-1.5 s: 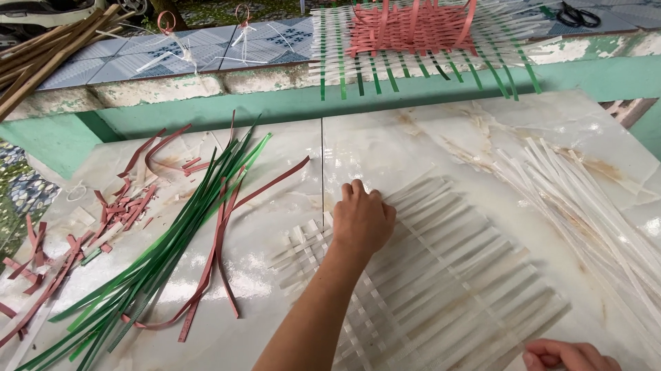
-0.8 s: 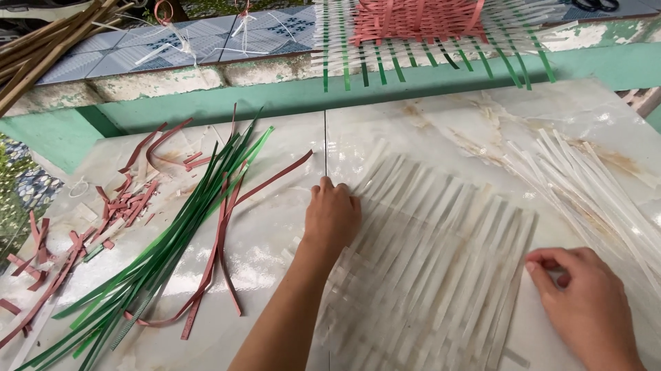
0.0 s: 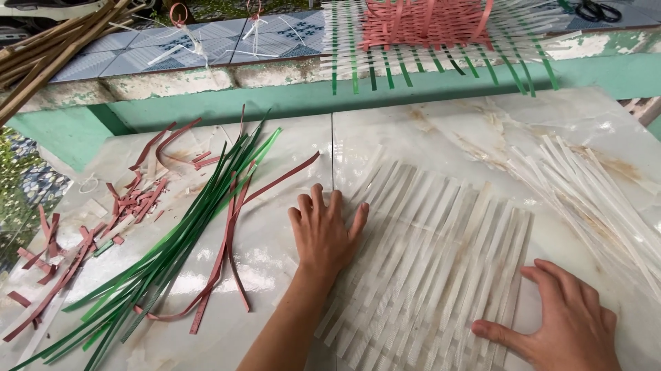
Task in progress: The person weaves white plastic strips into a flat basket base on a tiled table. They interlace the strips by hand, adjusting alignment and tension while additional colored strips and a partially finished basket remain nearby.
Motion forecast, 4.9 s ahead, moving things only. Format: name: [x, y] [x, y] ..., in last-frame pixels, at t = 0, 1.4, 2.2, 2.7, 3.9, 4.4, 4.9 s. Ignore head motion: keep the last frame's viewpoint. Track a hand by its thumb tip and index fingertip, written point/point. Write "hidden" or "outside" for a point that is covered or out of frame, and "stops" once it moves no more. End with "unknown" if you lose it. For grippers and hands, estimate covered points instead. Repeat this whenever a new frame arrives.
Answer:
woven white plastic strip basket base: [423, 270] [419, 274] [421, 273] [423, 276] [425, 283] [431, 283] [430, 280]
left hand: [364, 206]/[335, 204] [414, 260]/[394, 219] [415, 262]/[399, 231] [416, 263]/[394, 238] [412, 331]/[388, 261] [444, 309]/[399, 254] [441, 295]/[399, 255]
right hand: [471, 322]/[526, 273] [465, 307]/[525, 251] [453, 294]/[492, 262] [459, 303]/[494, 288] [562, 308]/[559, 289] [445, 320]/[492, 291] [443, 317]/[489, 295]

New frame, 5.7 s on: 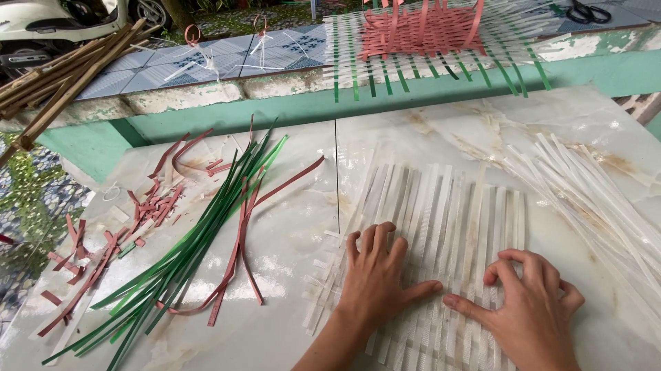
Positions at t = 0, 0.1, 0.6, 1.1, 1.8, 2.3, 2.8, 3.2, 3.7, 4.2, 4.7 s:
left hand: [440, 287]/[400, 253] [422, 267]/[393, 248] [319, 229]/[320, 223] [322, 226]/[322, 224] [337, 245]/[323, 226] [335, 246]/[326, 228] [407, 287]/[400, 242] [423, 292]/[391, 226] [424, 295]/[402, 228] [424, 291]/[401, 237] [496, 334]/[442, 258]
right hand: [446, 300]/[491, 297] [452, 299]/[490, 296] [360, 305]/[392, 249] [363, 305]/[391, 252] [362, 307]/[391, 252] [361, 306]/[390, 254] [476, 287]/[491, 250] [446, 314]/[477, 257] [428, 311]/[472, 248] [432, 307]/[474, 246] [525, 335]/[522, 287]

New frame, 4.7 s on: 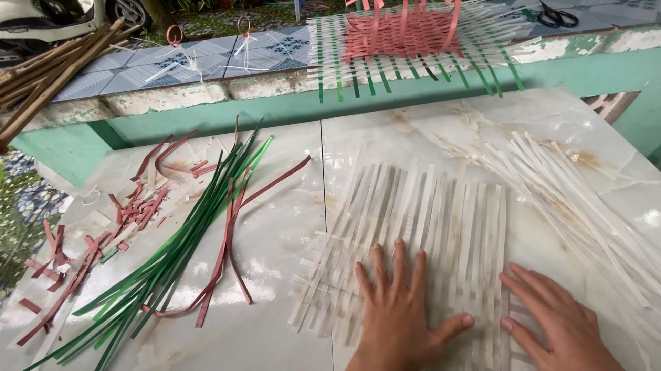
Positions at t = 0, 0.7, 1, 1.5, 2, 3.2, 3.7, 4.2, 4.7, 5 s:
woven white plastic strip basket base: [413, 263] [422, 268] [428, 268] [431, 262] [429, 264] [420, 254] stops
left hand: [474, 318]/[422, 248] [380, 276]/[334, 241] [378, 276]/[346, 242] [325, 276]/[329, 245] [306, 323]/[320, 296] [309, 308]/[320, 295] [308, 306]/[316, 289] [303, 306]/[316, 291] [304, 304]/[312, 294] [311, 302]/[317, 298]
right hand: [502, 320]/[499, 275] [493, 337]/[503, 276] [489, 339]/[507, 272] [509, 343]/[520, 271] [341, 308]/[336, 275] [332, 326]/[322, 304] stops

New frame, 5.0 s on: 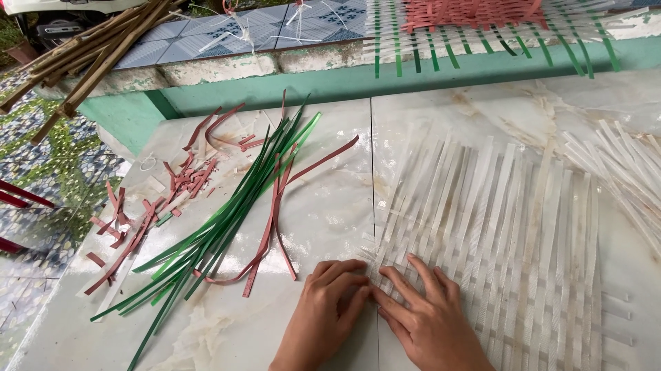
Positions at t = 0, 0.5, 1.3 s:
left hand: [366, 289]/[371, 285] [374, 242]/[378, 227] [375, 250]/[382, 232]
right hand: [382, 314]/[371, 289] [379, 313]/[384, 271] [398, 298]/[383, 276]

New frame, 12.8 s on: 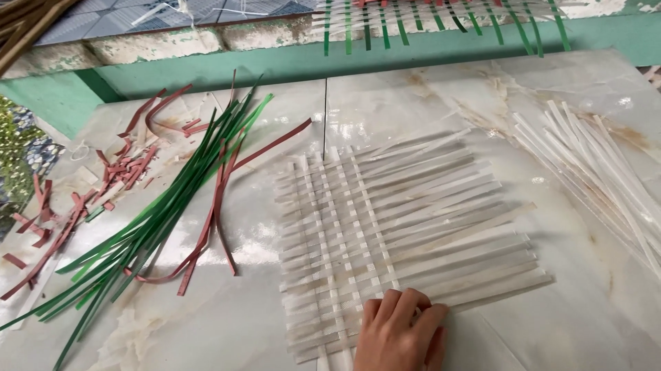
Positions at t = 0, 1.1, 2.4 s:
single white plastic strip: hidden [619, 342] [553, 321]
left hand: [434, 328]/[440, 314] [430, 333]/[448, 315] [336, 297]/[323, 257]

